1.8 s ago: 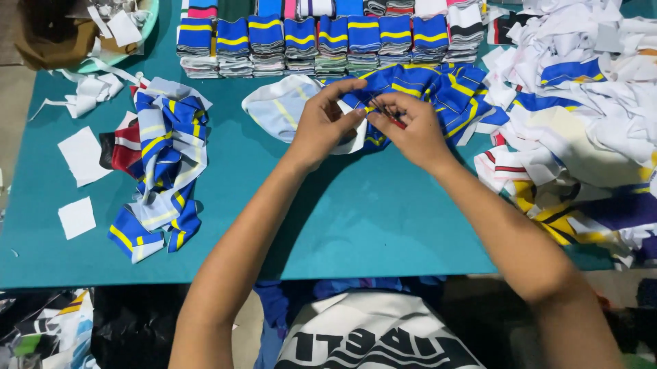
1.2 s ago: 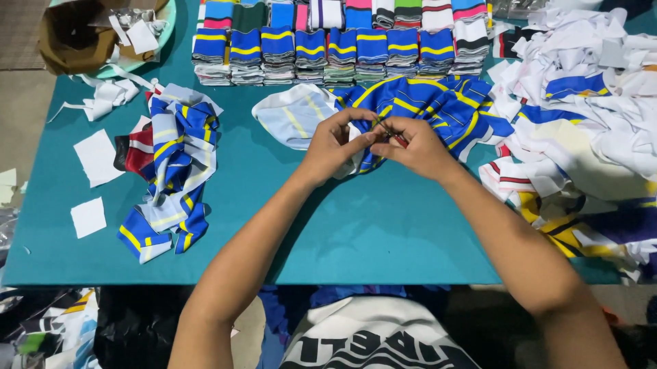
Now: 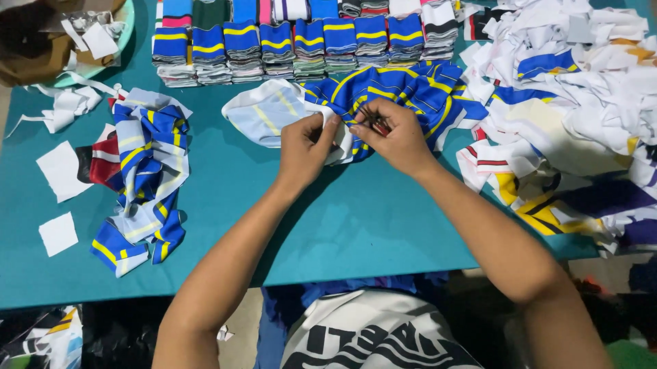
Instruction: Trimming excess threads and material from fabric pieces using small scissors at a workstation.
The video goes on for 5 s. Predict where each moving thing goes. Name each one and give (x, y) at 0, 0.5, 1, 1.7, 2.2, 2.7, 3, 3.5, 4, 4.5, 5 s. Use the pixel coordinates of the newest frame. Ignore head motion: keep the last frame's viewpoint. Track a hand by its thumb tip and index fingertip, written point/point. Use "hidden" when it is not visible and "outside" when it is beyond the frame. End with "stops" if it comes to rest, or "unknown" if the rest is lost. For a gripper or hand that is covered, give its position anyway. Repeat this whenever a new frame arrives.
blue fabric with yellow stripes and white edge: (370, 97) (362, 114) (360, 106) (364, 107) (366, 101) stops
small red-handled thread snips: (375, 122) (398, 119) (402, 100) (404, 105) (354, 123) (366, 132) (362, 131) (360, 139) (358, 135) (365, 137) (364, 134)
left hand: (334, 118)/(331, 144) (331, 106)/(335, 122) (328, 94)/(335, 94) (334, 93)/(337, 111) (329, 88)/(337, 109) (337, 109)/(330, 84) (347, 114)/(331, 71) (360, 136)/(352, 107) (330, 92)/(339, 108) (347, 110)/(346, 109) (349, 118)/(339, 94)
right hand: (354, 129)/(356, 121) (406, 128)/(388, 100) (380, 118)/(385, 83) (381, 100)/(380, 101) (358, 115)/(355, 151) (374, 116)/(352, 134) (366, 110)/(361, 156) (363, 119)/(362, 160) (359, 114)/(364, 159) (364, 114)/(368, 156) (364, 113)/(369, 150)

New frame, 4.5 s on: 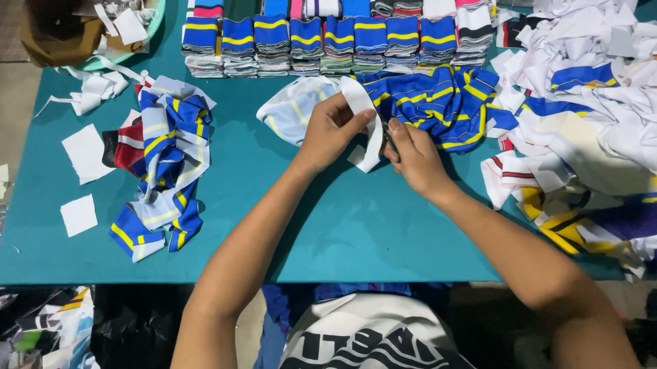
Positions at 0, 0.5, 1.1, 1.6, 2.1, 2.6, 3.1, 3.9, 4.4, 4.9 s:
small red-handled thread snips: (389, 138) (389, 136) (390, 132) (392, 131) (391, 131) (391, 128) (395, 129) (398, 129) stops
left hand: (373, 111)/(372, 109) (374, 118)/(366, 94) (380, 121)/(367, 81) (382, 128)/(370, 83) (383, 127)/(369, 80) (384, 126)/(370, 77) (388, 134)/(375, 82) (389, 139)/(379, 84) (390, 144)/(381, 87) (393, 149)/(385, 88)
right hand: (391, 116)/(390, 159) (390, 115)/(392, 152) (393, 116)/(390, 146) (393, 113)/(393, 143) (393, 113)/(392, 144) (395, 112)/(393, 143) (397, 112)/(392, 142) (401, 109)/(395, 141) stops

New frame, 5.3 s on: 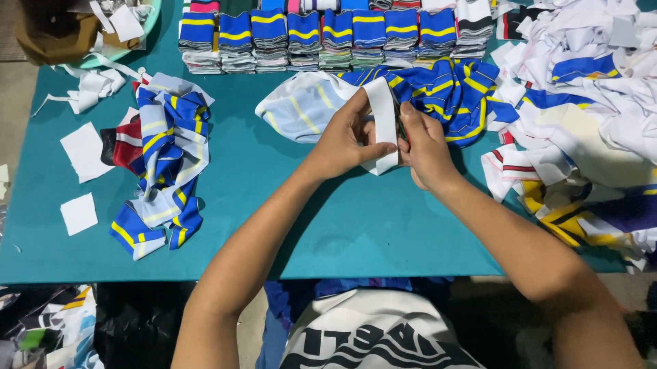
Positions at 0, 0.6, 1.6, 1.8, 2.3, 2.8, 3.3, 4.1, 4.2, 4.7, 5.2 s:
blue fabric with yellow stripes and white edge: (404, 92) (402, 90) (329, 100) (371, 63) (396, 127) (392, 130) (386, 123) (396, 126) (396, 127) (412, 106) (395, 105)
small red-handled thread snips: (400, 126) (400, 121) (453, 95) (611, 48) (627, 56) (495, 76) (452, 101) (486, 90) (470, 106) (533, 59) (417, 100)
left hand: (392, 147)/(390, 92) (378, 130)/(367, 72) (184, 46)/(204, 35) (179, 67)/(186, 54) (308, 110)/(300, 126) (301, 93)/(311, 97) (323, 121)/(308, 146) (321, 99)/(325, 111) (331, 113)/(330, 114) (331, 101)/(329, 105) (350, 111)/(338, 84)
right hand: (403, 100)/(397, 134) (386, 118)/(394, 131) (452, 100)/(444, 78) (573, 43)/(566, 39) (613, 46)/(585, 40) (473, 80)/(468, 78) (432, 114)/(449, 90) (455, 98)/(482, 80) (447, 125)/(458, 102) (520, 55)/(526, 51) (407, 109)/(401, 109)

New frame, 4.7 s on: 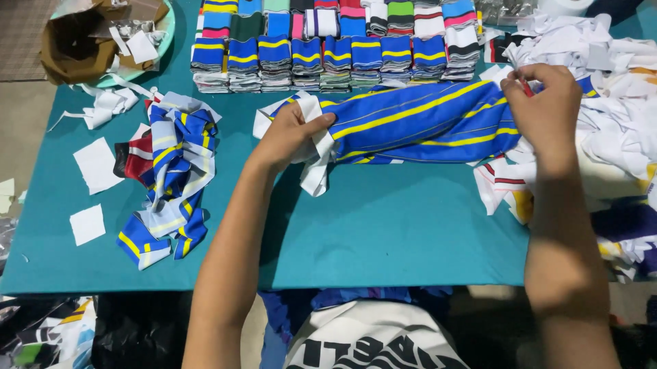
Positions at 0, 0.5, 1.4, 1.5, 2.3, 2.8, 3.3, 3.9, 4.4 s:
blue fabric with yellow stripes and white edge: (411, 123) (395, 122) (409, 117) stops
small red-handled thread snips: (521, 82) (415, 118) (379, 150) (379, 152) (381, 145) (384, 154) (387, 155) (385, 152) (384, 149)
left hand: (335, 118)/(333, 122) (353, 127)/(342, 102) (357, 128)/(349, 93) (362, 136)/(356, 103) (371, 140)/(365, 114) stops
right hand: (510, 78)/(515, 74) (406, 125)/(400, 126) (385, 132)/(371, 159) (384, 133)/(370, 163) (387, 128)/(380, 157) (385, 133)/(385, 170) (388, 135)/(382, 169) (387, 139)/(378, 164) (389, 137)/(379, 163)

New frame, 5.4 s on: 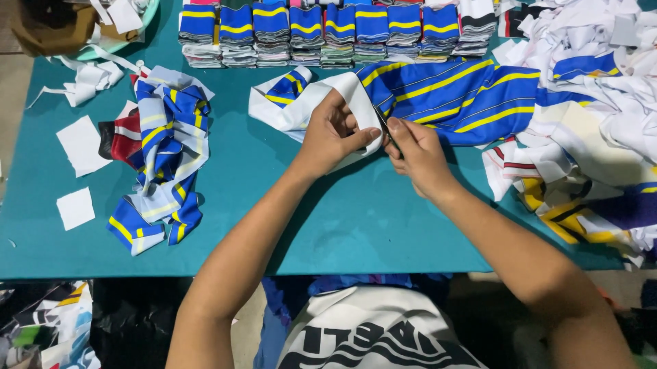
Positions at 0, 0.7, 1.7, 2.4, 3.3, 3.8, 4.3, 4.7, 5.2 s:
blue fabric with yellow stripes and white edge: (416, 97) (415, 96) (415, 95) (416, 96) (395, 93) (385, 111) (411, 115) (411, 109) (403, 121)
small red-handled thread snips: (388, 130) (391, 128) (395, 128) (395, 126) (511, 89) (467, 90) (555, 69) (505, 76) (423, 111)
left hand: (370, 134)/(362, 98) (379, 144)/(378, 100) (385, 156)/(387, 114) (385, 158)/(386, 120) (304, 68)/(321, 94) (288, 58)/(297, 62) (347, 96)/(353, 106) (337, 115)/(350, 122) (363, 110)/(362, 118)
right hand: (391, 119)/(382, 145) (395, 116)/(388, 144) (398, 113)/(390, 140) (399, 111)/(386, 139) (499, 79)/(498, 90) (460, 95)/(461, 83) (549, 46)/(539, 55) (475, 66)/(482, 62) (413, 103)/(408, 103)

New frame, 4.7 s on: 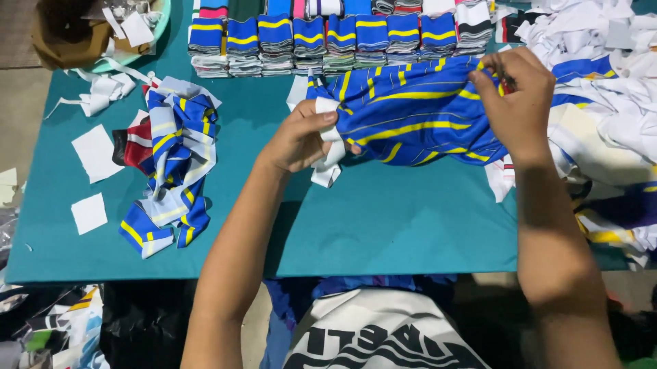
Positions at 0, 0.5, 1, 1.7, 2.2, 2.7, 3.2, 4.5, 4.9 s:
blue fabric with yellow stripes and white edge: (411, 113) (404, 125) (400, 114) (412, 110) (401, 114) (400, 112) (403, 116) (417, 108) (415, 108)
small red-handled thread snips: (503, 80) (423, 115) (439, 107) (383, 129) (430, 124) (450, 108) (452, 106) (388, 137) (387, 135)
left hand: (339, 120)/(352, 127) (364, 115)/(364, 123) (336, 101)/(341, 96) (351, 110)/(354, 99) (326, 95)/(326, 86) (324, 89)/(306, 66) (359, 106)/(360, 87) (376, 132)/(366, 86) (377, 131)/(365, 81)
right hand: (474, 71)/(480, 67) (413, 108)/(408, 108) (439, 107)/(431, 101) (383, 130)/(379, 152) (418, 131)/(424, 120) (440, 113)/(464, 82) (433, 99)/(439, 86) (393, 127)/(378, 146) (392, 126)/(380, 147)

